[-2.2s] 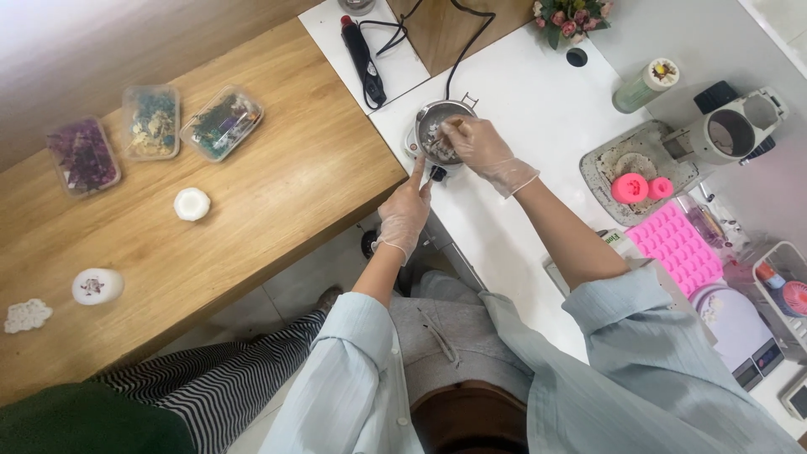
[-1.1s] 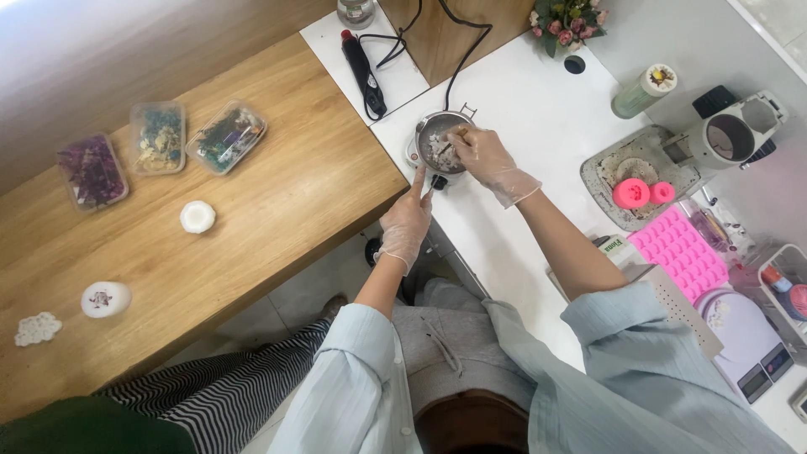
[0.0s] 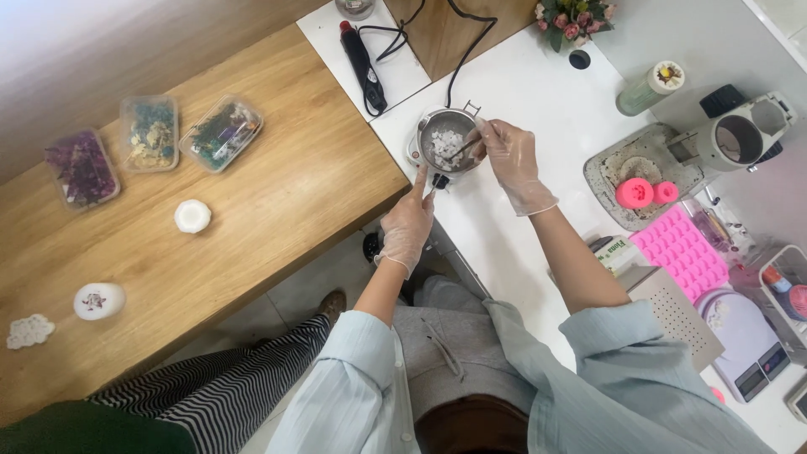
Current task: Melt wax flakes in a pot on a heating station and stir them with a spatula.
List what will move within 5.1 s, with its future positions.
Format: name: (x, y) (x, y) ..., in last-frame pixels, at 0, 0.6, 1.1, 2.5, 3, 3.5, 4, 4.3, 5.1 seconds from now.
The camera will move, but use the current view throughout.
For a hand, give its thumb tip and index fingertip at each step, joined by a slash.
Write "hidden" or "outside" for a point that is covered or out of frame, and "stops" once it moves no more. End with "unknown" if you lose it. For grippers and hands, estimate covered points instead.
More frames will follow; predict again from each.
thin wooden spatula: (467, 146) (461, 149) (461, 141) (476, 137) (477, 143) (479, 136) (466, 144) (468, 146) (477, 140)
right hand: (477, 125)/(470, 142) (466, 128)/(461, 144) (468, 122)/(461, 140) (481, 119)/(477, 141) (483, 121)/(481, 143) (489, 113)/(482, 136) (477, 122)/(472, 143) (476, 122)/(473, 143) (486, 115)/(481, 132)

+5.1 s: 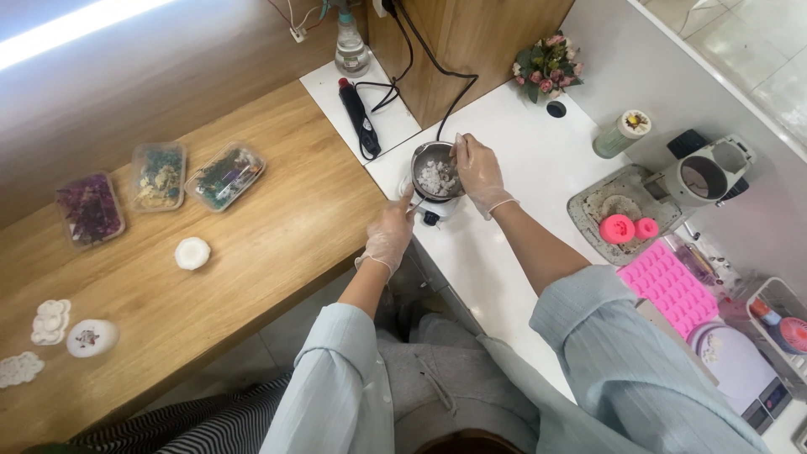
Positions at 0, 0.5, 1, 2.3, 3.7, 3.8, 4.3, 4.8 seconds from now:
right hand: (459, 136)/(456, 152) (462, 133)/(458, 151) (446, 139)/(449, 140) (446, 137)/(447, 146) (448, 149)/(448, 155) stops

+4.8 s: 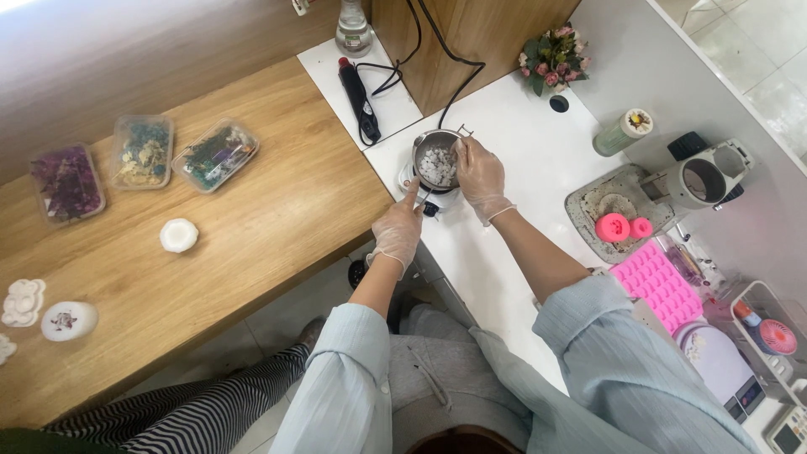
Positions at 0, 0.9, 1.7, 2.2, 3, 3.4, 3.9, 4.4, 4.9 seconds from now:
thin wooden spatula: (454, 151) (453, 151) (452, 149) (450, 150) (456, 161) (465, 165) stops
right hand: (458, 142)/(455, 149) (456, 141)/(456, 145) (453, 140)/(452, 145) (454, 140)/(451, 152) (475, 149)/(466, 153) (486, 196)/(475, 201) (432, 208)/(414, 202) stops

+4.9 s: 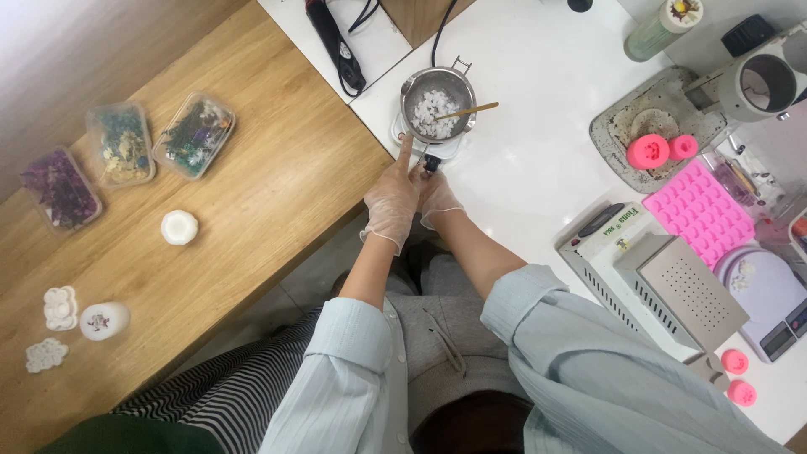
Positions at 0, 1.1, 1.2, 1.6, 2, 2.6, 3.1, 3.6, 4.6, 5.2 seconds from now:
left hand: (421, 168)/(405, 131) (414, 170)/(401, 133) (415, 172)/(402, 134) (417, 171)/(405, 133) (416, 173)/(404, 134) (412, 171)/(395, 134) (393, 204)/(367, 191) (367, 185)/(358, 179) (382, 178)/(376, 161) (370, 187)/(369, 178)
right hand: (436, 163)/(416, 161) (440, 250)/(433, 265) (442, 232)/(427, 246) (448, 220)/(434, 229) (450, 220)/(436, 229) (453, 220)/(438, 230) stops

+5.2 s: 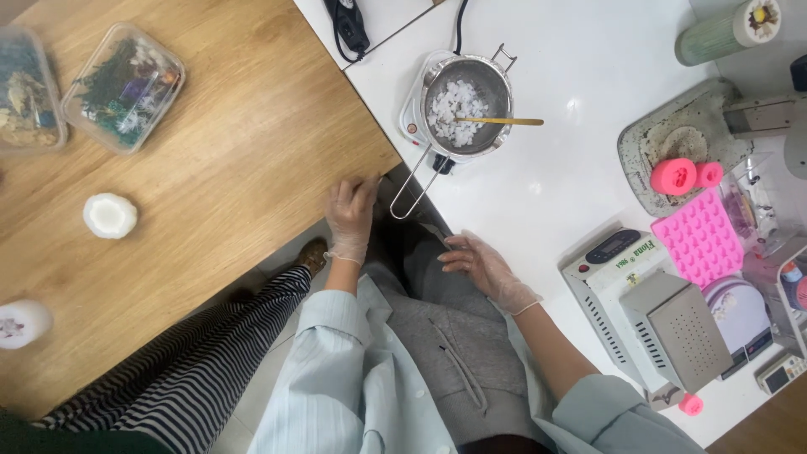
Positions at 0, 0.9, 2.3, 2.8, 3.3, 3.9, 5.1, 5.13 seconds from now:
left hand: (375, 187)/(376, 178) (497, 84)/(488, 80) (486, 99)/(476, 95) (491, 100)/(472, 100) (425, 128)/(410, 121) (413, 213)/(385, 177) (427, 210)/(422, 162) (427, 210)/(422, 162)
right hand: (471, 236)/(450, 244) (467, 231)/(440, 237) (464, 231)/(437, 237) (465, 234)/(439, 240) (468, 243)/(444, 249) (582, 129)/(576, 121) (518, 124)/(512, 124) (518, 129)/(513, 127)

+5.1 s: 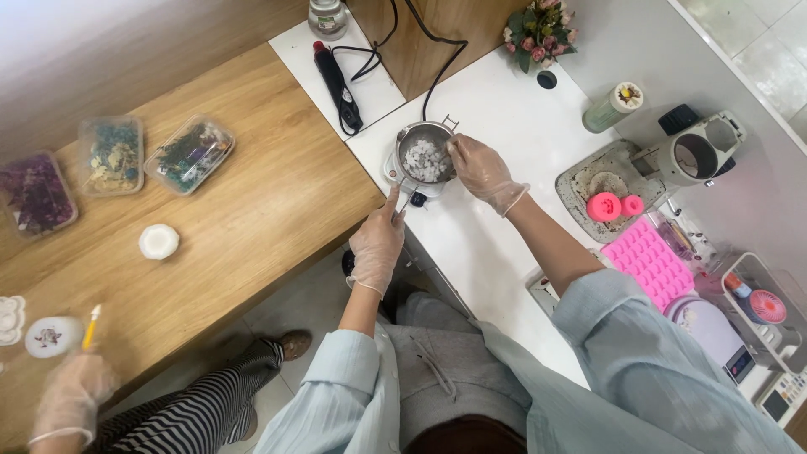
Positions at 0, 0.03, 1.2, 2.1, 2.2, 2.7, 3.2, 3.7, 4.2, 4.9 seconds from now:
thin wooden spatula: (448, 154) (448, 154) (431, 152) (429, 164) (427, 160) (429, 153) (439, 164) (447, 146) (432, 154) (446, 158)
right hand: (451, 146)/(450, 149) (451, 149)/(450, 151) (435, 154)/(429, 150) (434, 158)/(430, 158) (431, 161)/(425, 155) (434, 150)/(428, 145) (448, 160)/(442, 166) (458, 151)/(452, 144) (437, 157)/(435, 155) (449, 146)/(448, 149)

